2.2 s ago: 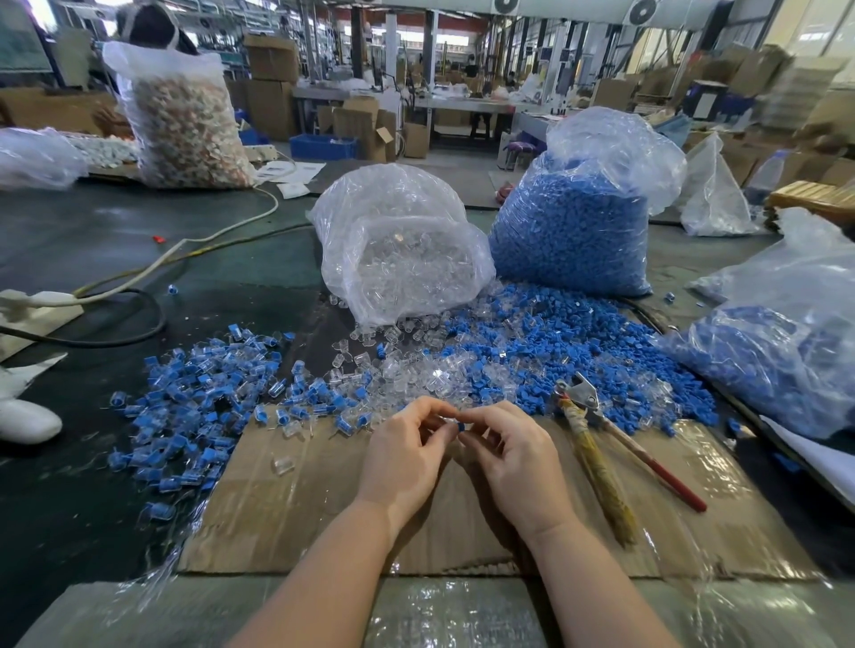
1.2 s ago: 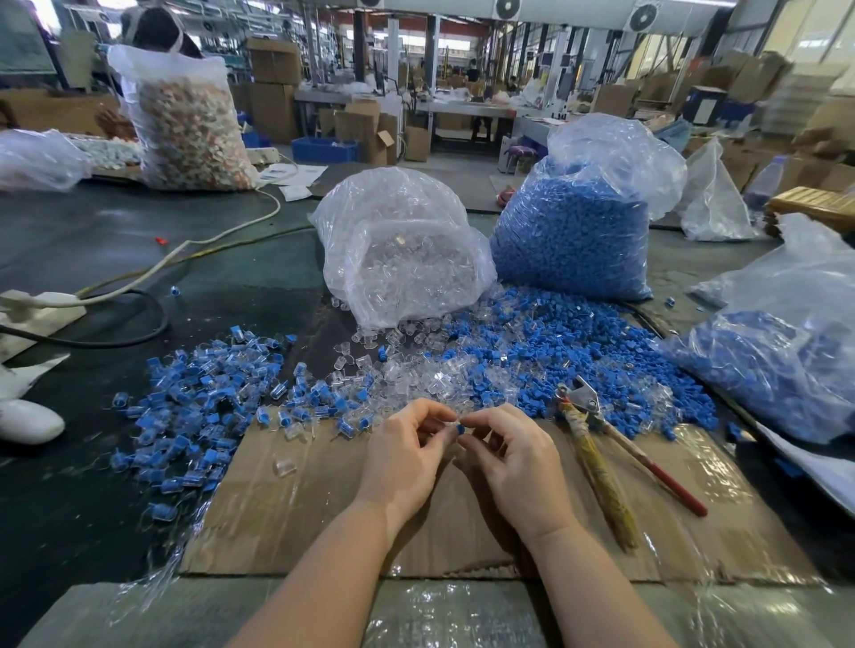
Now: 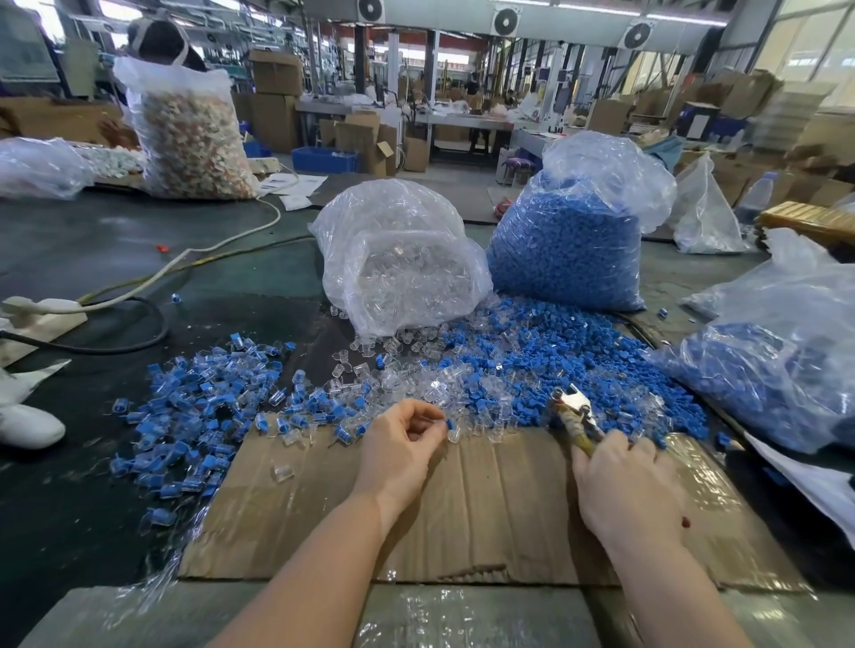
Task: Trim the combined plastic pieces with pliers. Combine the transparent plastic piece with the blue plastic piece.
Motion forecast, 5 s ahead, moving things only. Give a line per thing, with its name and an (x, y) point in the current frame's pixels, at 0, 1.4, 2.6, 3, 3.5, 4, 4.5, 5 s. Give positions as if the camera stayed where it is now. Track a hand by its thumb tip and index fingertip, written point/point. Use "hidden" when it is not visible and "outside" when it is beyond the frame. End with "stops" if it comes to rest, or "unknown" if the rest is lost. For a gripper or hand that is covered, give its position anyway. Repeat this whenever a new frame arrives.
pliers with red and taped yellow handles: (596, 445) (478, 449) (597, 445) (606, 451) stops
small transparent plastic piece: (444, 424) (422, 392) hidden hidden hidden hidden hidden hidden
small blue plastic piece: (450, 425) (426, 387) hidden hidden hidden hidden hidden hidden
small blue plastic piece: hidden hidden hidden hidden hidden (500, 420) (475, 426) (455, 431)
left hand: (444, 423)/(448, 417) (416, 392)/(419, 384) (355, 380)/(356, 363) (447, 421)/(450, 400) (453, 428)/(452, 404) (453, 431)/(461, 415) (445, 431)/(450, 428) (443, 429)/(452, 424)
right hand: (575, 440)/(605, 456) (474, 467)/(471, 465) (568, 442)/(620, 423) (548, 422)/(531, 405) (524, 412)/(515, 418) (495, 422)/(489, 406) (480, 431)/(479, 433) (460, 434)/(468, 443)

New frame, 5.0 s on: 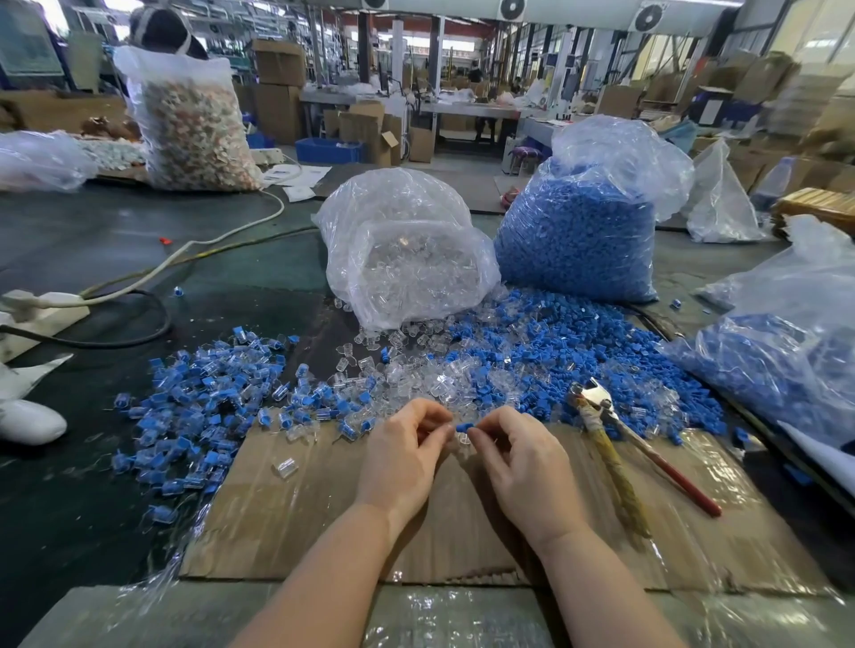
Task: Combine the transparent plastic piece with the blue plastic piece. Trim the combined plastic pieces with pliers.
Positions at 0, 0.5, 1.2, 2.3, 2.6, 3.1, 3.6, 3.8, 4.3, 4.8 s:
pliers with red and taped yellow handles: (624, 452) (624, 452) (624, 452) (624, 452) (624, 452) (615, 440) (528, 419) (493, 438) (482, 438) (486, 436)
small transparent plastic piece: (449, 426) (453, 432) (452, 431) (455, 436) (460, 436) (453, 430) (439, 391) (433, 381) (427, 382) (424, 383)
small blue plastic piece: (464, 428) (462, 433) (461, 433) (463, 438) (463, 438) (460, 431) (444, 390) (440, 379) (431, 378) (428, 380)
left hand: (451, 425)/(460, 421) (455, 429)/(461, 426) (454, 430)/(466, 423) (459, 433)/(467, 427) (459, 432)/(467, 426) (453, 427)/(461, 423) (439, 393)/(440, 387) (431, 382)/(433, 377) (419, 381)/(423, 375) (417, 380)/(419, 376)
right hand: (469, 430)/(477, 440) (455, 444)/(473, 446) (455, 441)/(465, 439) (444, 448)/(458, 433) (450, 445)/(461, 432) (590, 442)/(653, 430) (504, 411)/(517, 446) (482, 422)/(494, 458) (475, 411)/(473, 432) (463, 421)/(459, 445)

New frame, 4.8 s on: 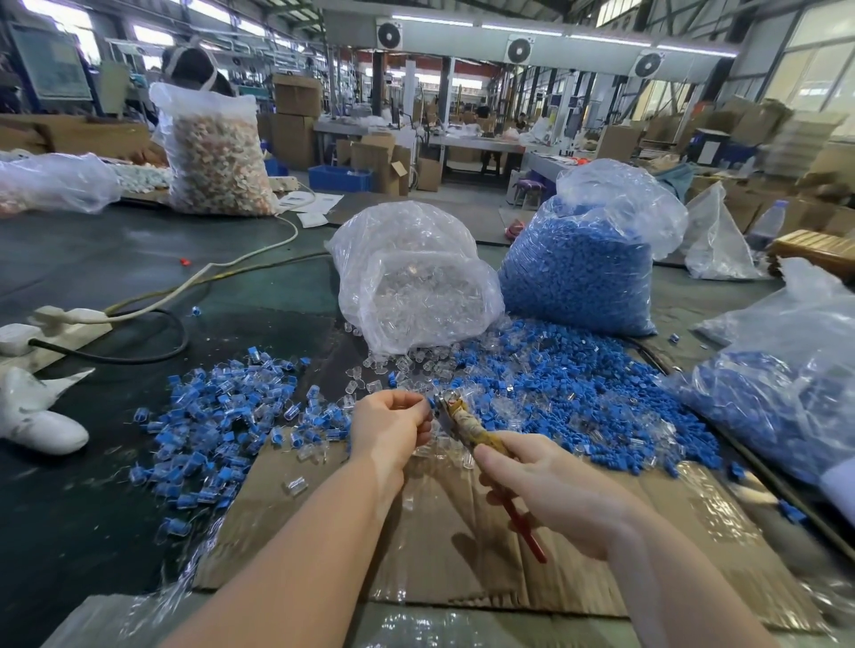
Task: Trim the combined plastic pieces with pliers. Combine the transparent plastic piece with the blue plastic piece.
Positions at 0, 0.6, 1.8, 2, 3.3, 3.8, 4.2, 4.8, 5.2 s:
pliers with red and taped yellow handles: (490, 458) (490, 468) (610, 472) (611, 473) (619, 480) stops
small blue plastic piece: hidden hidden hidden hidden (478, 448) (476, 447) (461, 451) (462, 463) (459, 462)
left hand: (423, 405)/(426, 401) (426, 412)/(431, 406) (299, 398)/(321, 383) (363, 393)/(368, 380) (465, 454)/(475, 436) (468, 455)/(471, 444) (448, 448)/(457, 442) (453, 460)/(464, 456) (453, 454)/(469, 446)
right hand: (467, 445)/(463, 468) (462, 466)/(458, 460) (581, 469)/(617, 438) (579, 465)/(614, 440) (491, 450)/(482, 448) (481, 448)/(482, 454) (467, 455)/(474, 466) (460, 470)/(474, 481) (452, 471)/(459, 457)

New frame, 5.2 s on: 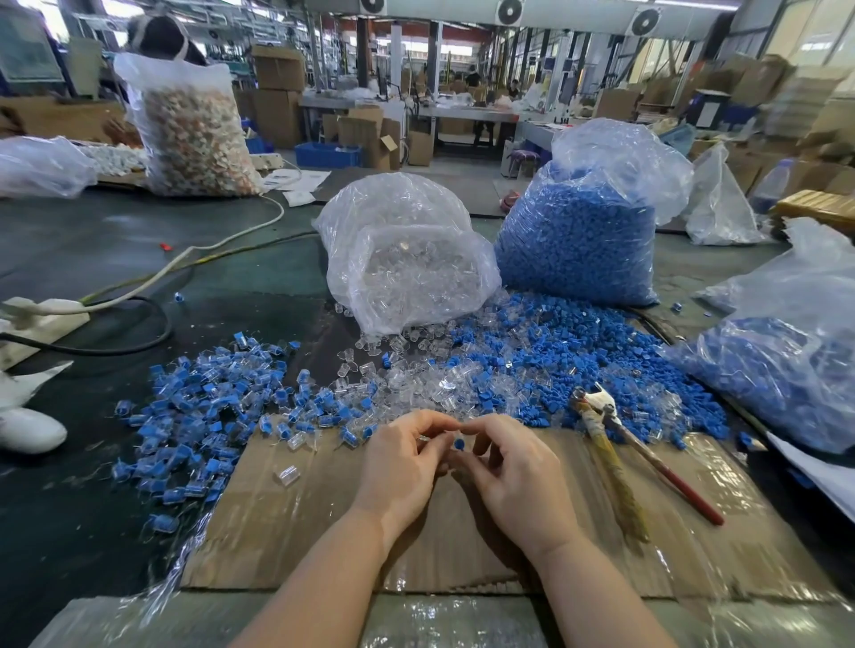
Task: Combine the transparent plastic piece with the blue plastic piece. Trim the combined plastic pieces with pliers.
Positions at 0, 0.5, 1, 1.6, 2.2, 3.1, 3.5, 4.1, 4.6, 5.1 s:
pliers with red and taped yellow handles: (625, 457) (625, 457) (614, 442) (541, 444) (512, 474) (508, 471) (505, 470) (504, 470) (624, 454) (636, 466)
small transparent plastic piece: (450, 441) (451, 443) (452, 439) (444, 417) (442, 413) (436, 404) (435, 405) (433, 405) hidden hidden
small blue plastic piece: (458, 444) (459, 446) (459, 443) (449, 415) (447, 411) (440, 400) (439, 400) (437, 402) hidden hidden
left hand: (451, 436)/(468, 427) (456, 441)/(465, 432) (451, 440)/(458, 424) (440, 418)/(444, 409) (439, 414)/(440, 407) (432, 404)/(429, 395) (429, 405)/(432, 400) (426, 405)/(427, 397) (272, 376)/(283, 370) (393, 390)/(399, 380)
right hand: (451, 454)/(458, 439) (447, 454)/(453, 441) (570, 427)/(626, 409) (519, 435)/(534, 453) (491, 441)/(490, 475) (511, 498)/(492, 476) (505, 500)/(492, 480) (500, 500)/(483, 472) (578, 457)/(628, 441) (560, 425)/(560, 403)

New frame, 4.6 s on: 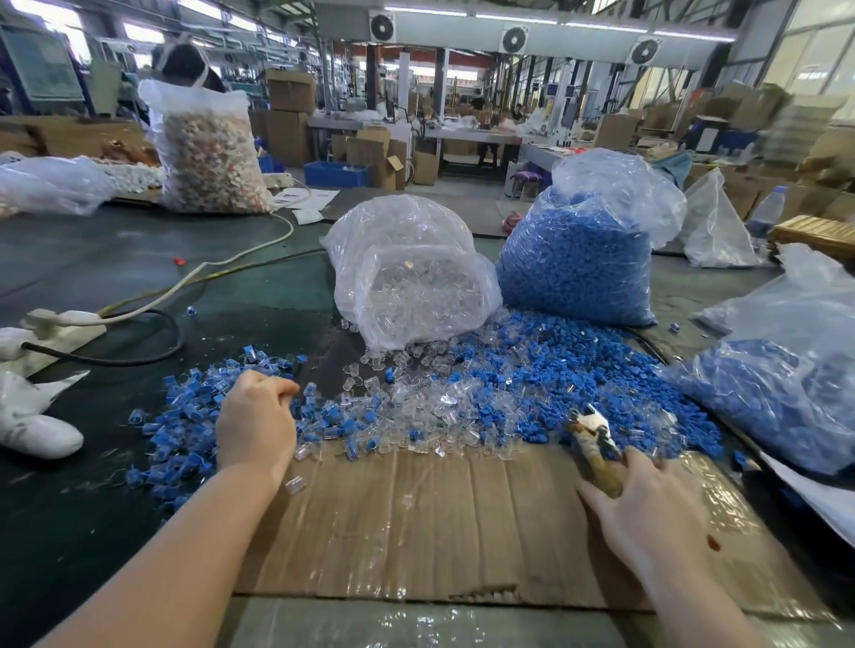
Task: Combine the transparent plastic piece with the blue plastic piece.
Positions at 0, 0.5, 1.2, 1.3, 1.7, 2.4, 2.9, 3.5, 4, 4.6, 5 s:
small blue plastic piece: hidden hidden hidden hidden (485, 446) (475, 452) (473, 455) (468, 450) stops
left hand: (280, 388)/(290, 383) (396, 404)/(401, 395) (459, 442)/(458, 410) (458, 443)/(459, 416) (457, 445)/(458, 425) (447, 442)/(457, 416) (461, 453)/(462, 434) (452, 448)/(461, 438) (446, 445)/(458, 436) (456, 456)/(464, 447) (453, 452)/(466, 440)
right hand: (573, 473)/(623, 458) (556, 441)/(557, 420) (545, 425)/(537, 425) (519, 423)/(519, 427) (486, 455)/(484, 445) (481, 460)/(477, 449) (483, 463)/(479, 455) (478, 454)/(482, 460) (468, 463)/(477, 470) (464, 465)/(477, 473) (460, 464)/(475, 466)

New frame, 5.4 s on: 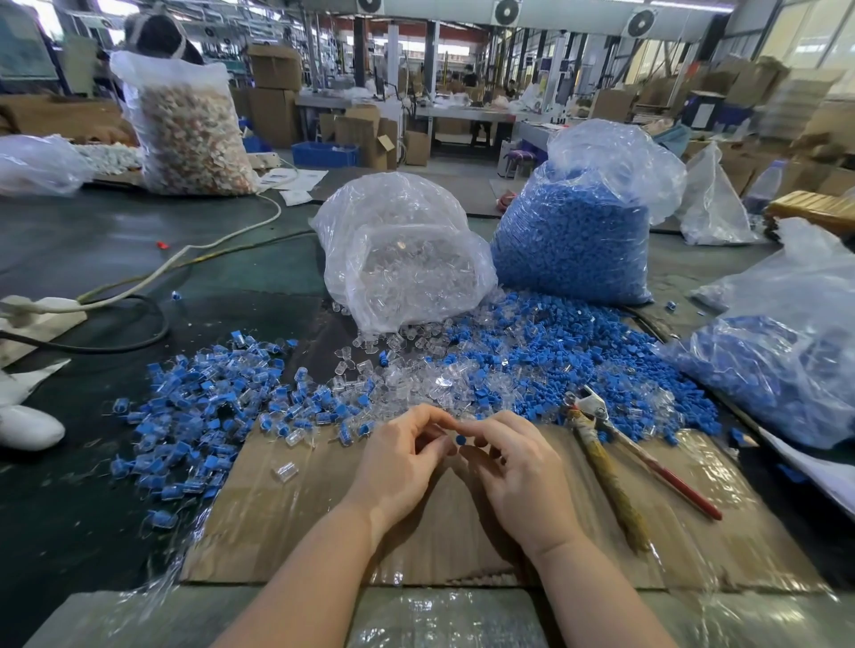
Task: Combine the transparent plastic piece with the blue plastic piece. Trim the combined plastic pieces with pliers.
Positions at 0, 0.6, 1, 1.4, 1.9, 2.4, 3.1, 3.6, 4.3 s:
pliers with red and taped yellow handles: (623, 460) (623, 460) (611, 446) (508, 443) (487, 462) (486, 463) (485, 467) (511, 449) (592, 445)
small transparent plastic piece: (452, 437) (451, 437) (450, 431) (440, 409) (427, 405) (425, 407) (426, 410) (422, 409) hidden
small blue plastic piece: (460, 440) (456, 440) (455, 433) (445, 406) (431, 402) (429, 404) (430, 407) (428, 406) hidden
left hand: (451, 436)/(464, 426) (456, 438)/(458, 432) (452, 431)/(453, 423) (443, 409)/(441, 403) (426, 407)/(427, 400) (422, 408)/(421, 404) (423, 412)/(424, 404) (422, 408)/(422, 401) (419, 401)/(420, 383)
right hand: (451, 448)/(453, 427) (513, 425)/(535, 397) (585, 439)/(623, 448) (488, 422)/(500, 461) (468, 487)/(466, 474) (492, 491)/(473, 478) (483, 464)/(463, 457) (479, 469)/(487, 440) (553, 432)/(598, 407)

